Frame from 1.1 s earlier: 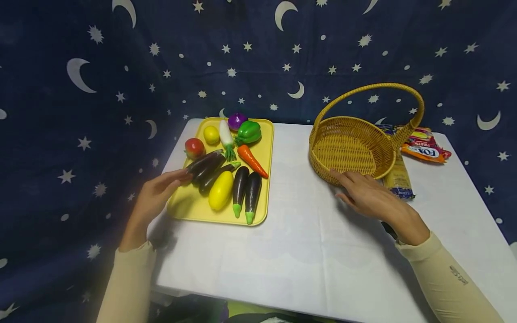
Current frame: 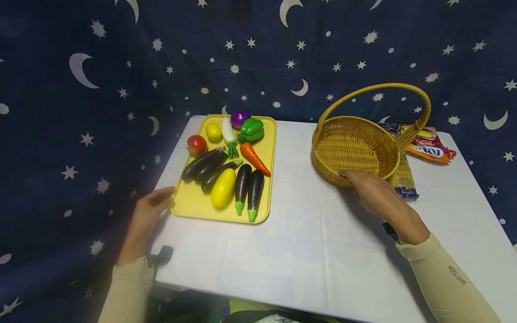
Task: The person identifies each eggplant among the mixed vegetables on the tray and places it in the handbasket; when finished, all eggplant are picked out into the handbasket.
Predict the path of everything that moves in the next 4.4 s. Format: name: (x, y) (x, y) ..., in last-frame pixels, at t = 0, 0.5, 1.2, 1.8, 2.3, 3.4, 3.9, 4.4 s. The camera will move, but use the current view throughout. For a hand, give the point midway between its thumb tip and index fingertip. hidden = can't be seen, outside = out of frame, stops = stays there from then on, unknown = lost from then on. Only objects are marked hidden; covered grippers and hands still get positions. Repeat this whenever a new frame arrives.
wicker basket with handle: (356, 151) (357, 153) (359, 163) (360, 169) stops
right hand: (349, 180) (348, 183) (345, 195) (345, 203) (345, 205) (270, 209) (250, 215) (252, 218)

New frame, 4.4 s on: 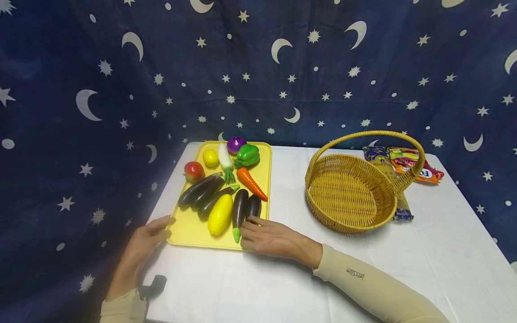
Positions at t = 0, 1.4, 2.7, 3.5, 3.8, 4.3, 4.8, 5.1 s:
dark purple eggplant with green stem: (253, 214) (306, 202) (341, 167) (333, 167) (334, 168) (336, 174) stops
right hand: (250, 240) (308, 217) (355, 167) (345, 164) (350, 164) (354, 166) (350, 170) (348, 172)

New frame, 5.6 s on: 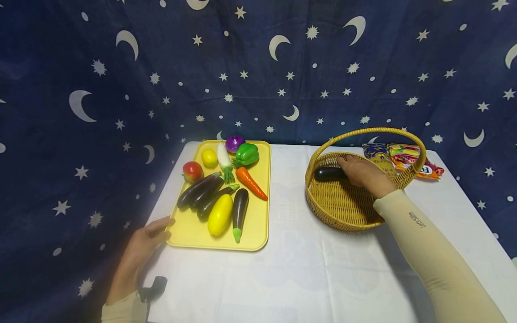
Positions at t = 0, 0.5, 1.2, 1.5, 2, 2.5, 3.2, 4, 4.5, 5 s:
dark purple eggplant with green stem: (240, 213) (240, 213) (240, 213) (240, 213) (240, 213) (240, 213) (240, 213) (238, 213) (241, 213) (248, 204)
right hand: (346, 167) (348, 168) (349, 168) (349, 168) (322, 174) (261, 195) (238, 199) (239, 196) (247, 195) (258, 191)

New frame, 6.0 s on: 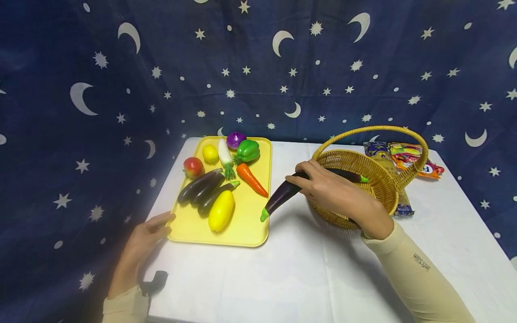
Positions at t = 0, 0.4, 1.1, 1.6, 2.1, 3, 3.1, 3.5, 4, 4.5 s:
dark purple eggplant with green stem: (284, 193) (308, 188) (348, 178) (355, 171) (344, 174) (335, 176) (334, 176) (334, 180) stops
right hand: (296, 186) (322, 182) (367, 175) (369, 168) (359, 173) (354, 174) (353, 172) (354, 181) stops

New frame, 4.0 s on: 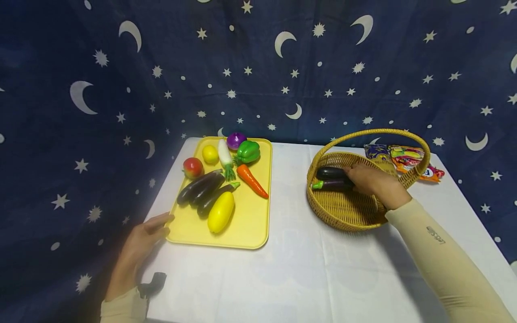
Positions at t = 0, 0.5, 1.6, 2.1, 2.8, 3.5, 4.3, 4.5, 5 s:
right hand: (353, 182) (354, 182) (351, 182) (348, 180) (323, 171) (262, 179) (230, 183) (228, 184) (225, 188)

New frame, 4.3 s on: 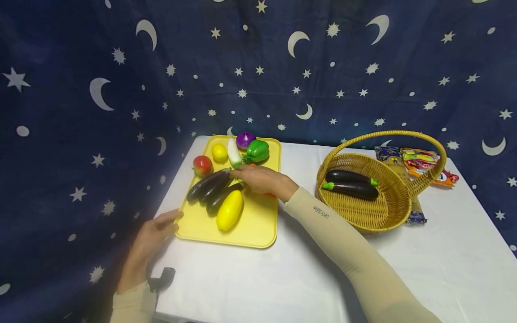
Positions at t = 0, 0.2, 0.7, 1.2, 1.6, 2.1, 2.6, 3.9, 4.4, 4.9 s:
dark purple eggplant with green stem: (224, 196) (224, 196) (224, 198) (224, 196) (229, 191) (244, 188) (271, 183) (370, 189) (363, 193) (351, 192)
yellow mango: (230, 211) (230, 211) (230, 211) (230, 210) (235, 213) (249, 223) (243, 218) stops
right hand: (240, 182) (238, 182) (234, 187) (235, 186) (242, 182) (259, 175) (291, 176) (394, 192) (383, 193) (371, 191)

